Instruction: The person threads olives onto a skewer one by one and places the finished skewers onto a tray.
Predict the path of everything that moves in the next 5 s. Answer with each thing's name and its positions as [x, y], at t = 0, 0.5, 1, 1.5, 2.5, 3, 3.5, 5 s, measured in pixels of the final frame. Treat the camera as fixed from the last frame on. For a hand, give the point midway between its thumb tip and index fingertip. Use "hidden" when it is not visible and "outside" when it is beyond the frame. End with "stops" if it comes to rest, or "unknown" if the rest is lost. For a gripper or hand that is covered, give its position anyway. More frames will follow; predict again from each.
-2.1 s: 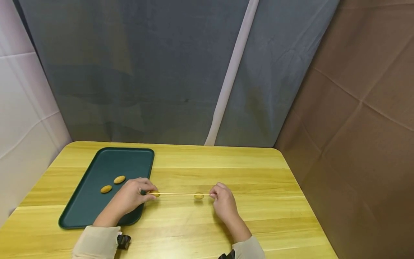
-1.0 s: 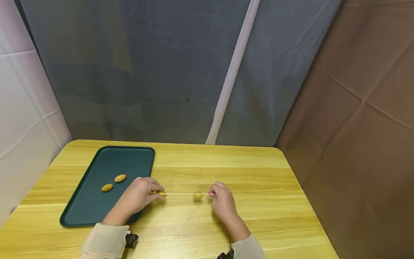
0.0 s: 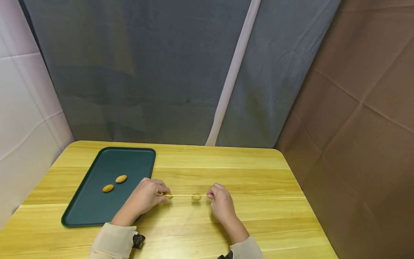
wooden skewer: [180, 195] [179, 196] [177, 196] [174, 198] [173, 199] [171, 197] [178, 194] [182, 194]
yellow olive: [197, 196] [195, 197] [193, 198] [191, 199] [189, 200] [188, 199] [195, 197] [199, 198]
yellow olive: [168, 196] [170, 197] [172, 197] [174, 198] [176, 200] [176, 198] [183, 195] [187, 195]
yellow olive: hidden hidden hidden [138, 196] [138, 196] [138, 196] [138, 196] [130, 200]
left hand: [162, 196] [165, 197] [167, 197] [169, 198] [172, 200] [169, 198] [141, 188] [127, 201]

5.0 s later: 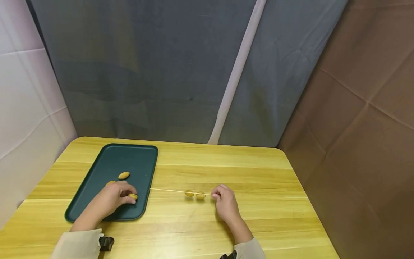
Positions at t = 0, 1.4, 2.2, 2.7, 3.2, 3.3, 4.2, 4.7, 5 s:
yellow olive: [133, 196] [143, 186] [145, 190] [145, 191] [147, 192] [148, 192] [151, 193] stops
left hand: [130, 198] [139, 187] [141, 191] [142, 192] [143, 193] [144, 193] [148, 194] stops

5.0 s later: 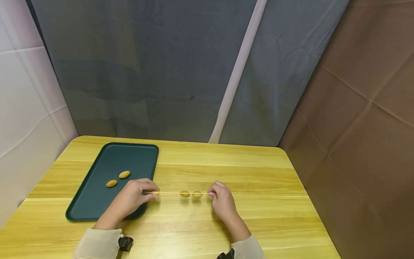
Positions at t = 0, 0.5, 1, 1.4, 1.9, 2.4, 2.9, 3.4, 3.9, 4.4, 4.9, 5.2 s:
yellow olive: [155, 193] [156, 193] [157, 194] [158, 194] [161, 193] [164, 194] [165, 196] [167, 196] [169, 196] [171, 195] [176, 193] [181, 193]
left hand: [151, 194] [152, 194] [154, 194] [155, 194] [158, 194] [161, 195] [162, 197] [164, 199] [166, 199] [167, 197] [153, 184] [124, 173]

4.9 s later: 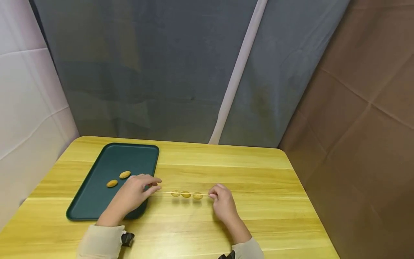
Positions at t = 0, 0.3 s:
left hand: [153, 185] [124, 173]

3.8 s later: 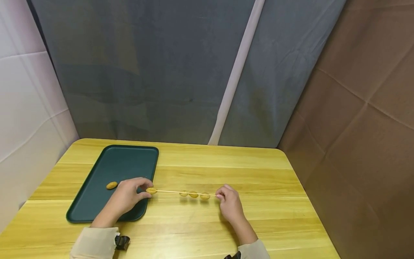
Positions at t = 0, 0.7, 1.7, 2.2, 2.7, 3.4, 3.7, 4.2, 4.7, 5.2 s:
wooden skewer: [188, 193] [187, 194] [186, 195] [184, 196] [184, 195] [183, 195] [182, 195] [182, 197] stops
yellow olive: [205, 196] [204, 197] [203, 197] [202, 198] [202, 197] [200, 197] [200, 198] stops
yellow olive: [193, 194] [193, 195] [192, 196] [190, 197] [190, 197] [189, 197] [188, 197] [187, 197] stops
yellow olive: [183, 194] [182, 194] [181, 196] [180, 197] [180, 196] [178, 197] [178, 197] [176, 197] stops
yellow olive: [151, 191] [153, 193] [154, 195] [154, 196] [156, 195] [159, 196] [159, 197] [160, 198] stops
left hand: [145, 191] [146, 193] [147, 197] [148, 198] [150, 197] [151, 199] [151, 200] [153, 201] stops

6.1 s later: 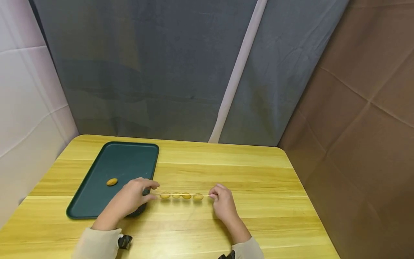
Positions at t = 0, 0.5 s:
left hand: [149, 191] [101, 176]

